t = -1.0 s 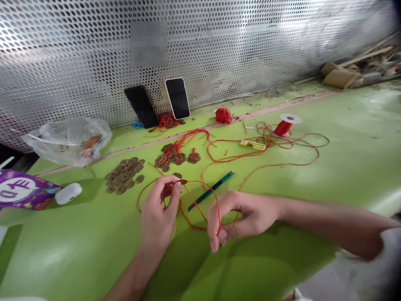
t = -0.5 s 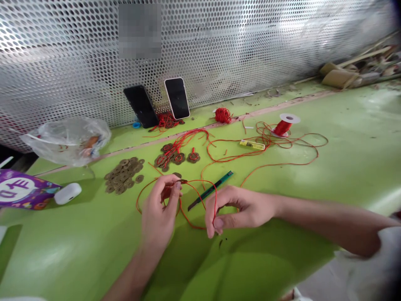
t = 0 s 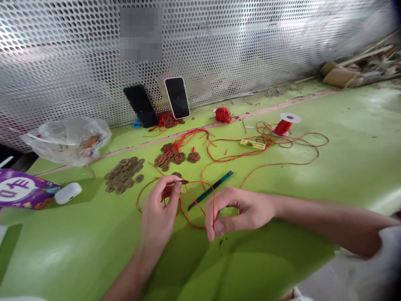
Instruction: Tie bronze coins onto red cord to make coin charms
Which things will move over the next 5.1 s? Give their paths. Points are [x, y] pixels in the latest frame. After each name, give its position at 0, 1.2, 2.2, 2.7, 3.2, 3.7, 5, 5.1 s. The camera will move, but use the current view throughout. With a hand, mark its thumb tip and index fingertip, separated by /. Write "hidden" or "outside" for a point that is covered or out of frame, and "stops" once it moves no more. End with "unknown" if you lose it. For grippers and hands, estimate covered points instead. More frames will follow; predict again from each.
bronze coin: [184, 181] [179, 183] [202, 195] [235, 134] [249, 120] [258, 122] [274, 126] [270, 122]
long red cord: [209, 185] [206, 186] [205, 211] [218, 175] [216, 160] [225, 164] stops
left hand: [183, 183]/[181, 183] [179, 186]/[173, 192] [198, 199]/[201, 197] [209, 204]/[213, 210] [196, 192]/[199, 198] [203, 202]/[211, 204] [192, 195]/[197, 195] [191, 194]/[195, 193]
right hand: [215, 235]/[214, 245] [210, 230]/[208, 236] [205, 197]/[208, 195] [240, 135]/[240, 138] [250, 118]/[250, 124] [252, 117]/[254, 127] [258, 113]/[262, 132] [258, 112]/[262, 128]

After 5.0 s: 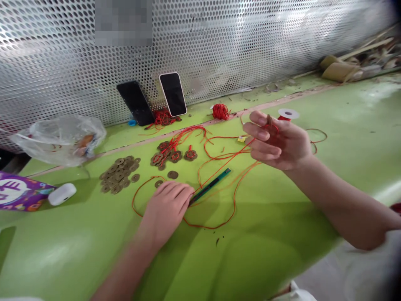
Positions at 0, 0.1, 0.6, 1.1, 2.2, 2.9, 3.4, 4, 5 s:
bronze coin: [271, 123] [267, 119] [252, 116] [253, 115] [251, 117] [265, 112] [257, 115] stops
long red cord: [224, 164] [223, 162] [215, 155] [215, 159] [214, 172] [213, 162] [213, 158] [213, 157] [213, 163]
left hand: [189, 194]/[194, 194] [187, 193]/[192, 192] [180, 189]/[185, 186] [183, 191]/[187, 189] [172, 193]/[175, 188] [175, 190]/[176, 193] [174, 190]/[175, 193] [173, 193]/[175, 195] [181, 190]/[182, 185]
right hand: [255, 109]/[259, 129] [255, 108]/[259, 125] [251, 113]/[255, 119] [252, 113]/[256, 117] [251, 117]/[254, 119] [264, 111]/[266, 112] [257, 112]/[259, 115] stops

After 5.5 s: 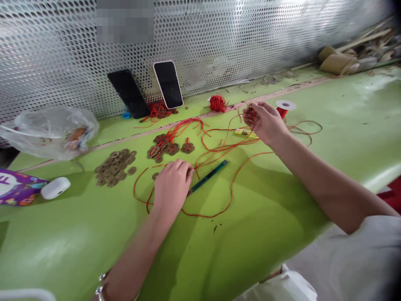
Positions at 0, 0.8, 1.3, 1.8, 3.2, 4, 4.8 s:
bronze coin: [251, 108] [259, 106] [257, 107] [254, 109] [253, 108] [251, 109] [238, 112]
long red cord: [214, 154] [215, 145] [213, 145] [214, 146] [212, 145] [207, 139] [187, 138]
left hand: [189, 171]/[189, 173] [179, 176]/[181, 176] [177, 178]/[181, 173] [177, 177]/[183, 176] [175, 177]/[181, 175] [162, 169]/[169, 166] [129, 164]/[132, 163]
right hand: [251, 101]/[256, 108] [259, 104]/[262, 107] [258, 106]/[261, 109] [257, 107]/[260, 109] [255, 106]/[258, 107] [254, 106]/[257, 107] [240, 113]/[241, 106]

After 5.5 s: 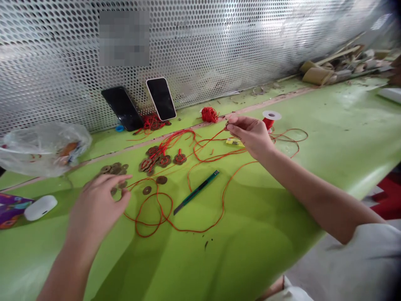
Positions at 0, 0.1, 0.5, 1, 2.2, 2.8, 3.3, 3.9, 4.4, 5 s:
bronze coin: [227, 126] [224, 130] [197, 172] [211, 170] [228, 180] [227, 184] [234, 192] [237, 194] [235, 182] [235, 153]
long red cord: [185, 164] [185, 169] [191, 183] [205, 175] [216, 184] [214, 185] [221, 193] [223, 195] [214, 184] [192, 165]
left hand: [125, 185]/[129, 178] [133, 181]/[136, 170] [204, 180]/[203, 169] [210, 177]/[210, 178] [206, 187]/[206, 195] [204, 186]/[202, 194] [210, 192]/[213, 198] [215, 196]/[217, 203] [199, 187]/[199, 195] [151, 176]/[149, 181]
right hand: [226, 128]/[229, 123] [223, 132]/[225, 128] [202, 172]/[201, 174] [212, 176]/[215, 167] [226, 185]/[227, 180] [225, 187]/[217, 186] [237, 196]/[225, 199] [235, 199]/[236, 205] [230, 184]/[235, 194] [233, 155]/[231, 163]

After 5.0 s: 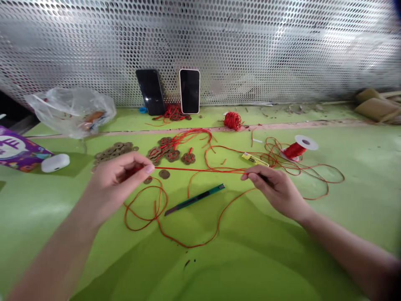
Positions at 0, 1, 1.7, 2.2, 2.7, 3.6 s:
bronze coin: [250, 173] [248, 168] [247, 168] [243, 172] [239, 180] [237, 175]
long red cord: [199, 171] [197, 168] [196, 162] [197, 165] [182, 170] [180, 166]
left hand: [154, 169]/[151, 173] [142, 166]/[142, 164] [126, 156]/[121, 155] [113, 153]/[113, 150] [93, 154]/[98, 150] [84, 151]/[89, 149]
right hand: [247, 175]/[242, 182] [246, 168]/[244, 171] [244, 170]/[242, 175] [240, 175]/[239, 180] [236, 181]/[234, 187] [234, 177]/[231, 182]

